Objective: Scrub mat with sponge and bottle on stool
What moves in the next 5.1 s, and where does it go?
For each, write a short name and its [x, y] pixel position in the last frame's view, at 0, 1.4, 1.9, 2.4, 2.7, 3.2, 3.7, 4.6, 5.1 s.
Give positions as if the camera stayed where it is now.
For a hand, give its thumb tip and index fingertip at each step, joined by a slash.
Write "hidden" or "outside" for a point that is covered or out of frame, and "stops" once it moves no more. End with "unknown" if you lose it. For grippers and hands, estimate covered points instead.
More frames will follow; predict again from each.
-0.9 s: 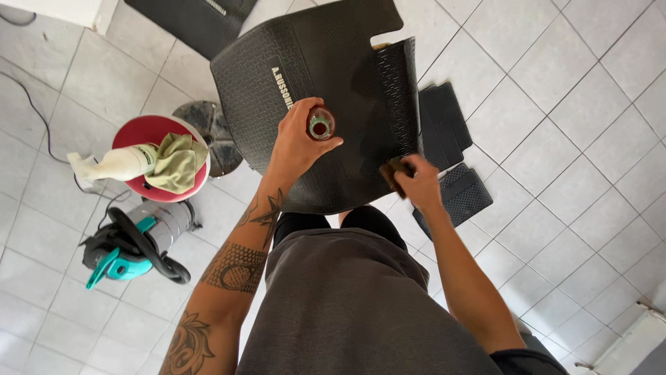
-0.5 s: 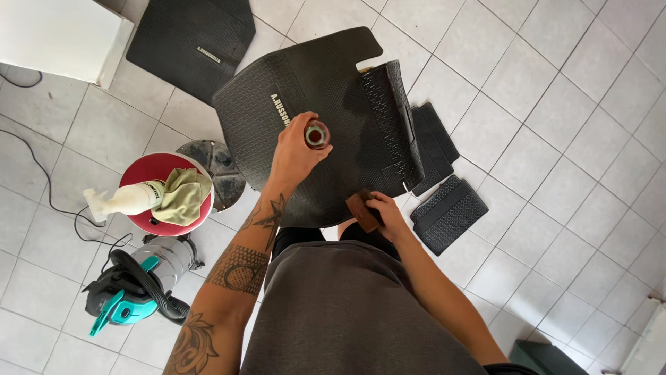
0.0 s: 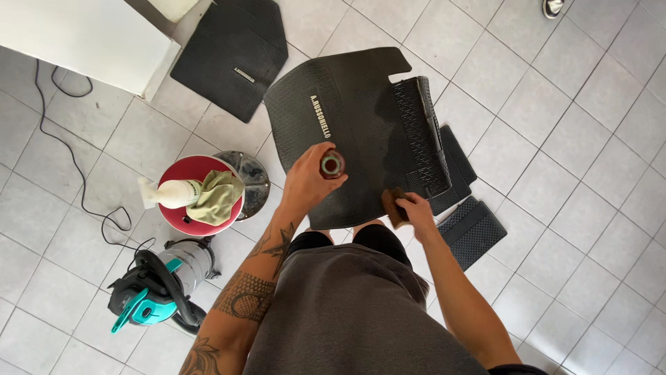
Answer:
small open bottle of red liquid: [332, 165] [384, 158] [374, 104] [371, 115] [371, 115] [372, 110] [373, 113] stops
brown sponge: [394, 206] [405, 154] [421, 148] [392, 149] [384, 166] [404, 170] [387, 200] [397, 177] [383, 176]
left hand: [345, 180]/[333, 148] [394, 169]/[382, 140] [395, 113]/[376, 95] [387, 110]/[374, 102] [390, 115]/[372, 106] stops
right hand: [395, 199]/[398, 195] [410, 161]/[408, 141] [428, 156]/[426, 135] [394, 155]/[397, 142] [391, 169]/[385, 164] [408, 183]/[401, 172] [396, 208]/[390, 195] [402, 190]/[396, 178] [385, 182]/[384, 179]

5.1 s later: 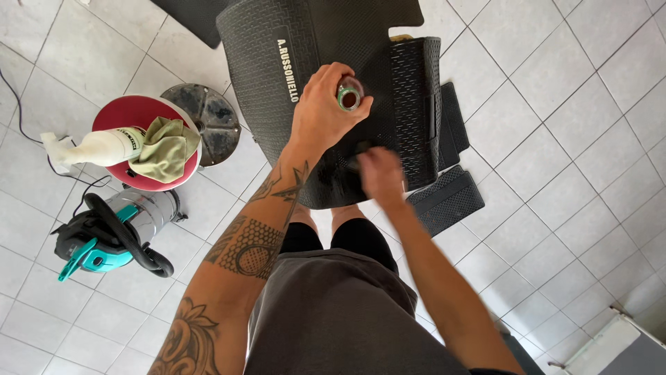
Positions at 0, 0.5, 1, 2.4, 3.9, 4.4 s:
small open bottle of red liquid: [350, 95] [350, 95] [350, 95] [316, 104] [330, 104] [337, 105]
brown sponge: [361, 155] [355, 163] hidden [376, 113] [457, 181] [432, 128]
large black rubber car mat with white lettering and flap: [329, 92] [329, 92] [329, 92] [329, 92] [342, 114] [339, 113]
left hand: [367, 99]/[353, 81] [368, 98]/[352, 83] [368, 100]/[352, 83] [338, 102]/[321, 88] [362, 103]/[336, 87] [363, 101]/[343, 85]
right hand: [363, 163]/[362, 159] [362, 167]/[358, 161] [361, 135]/[359, 124] [382, 120]/[378, 113] [463, 180]/[462, 176] [435, 129]/[449, 120]

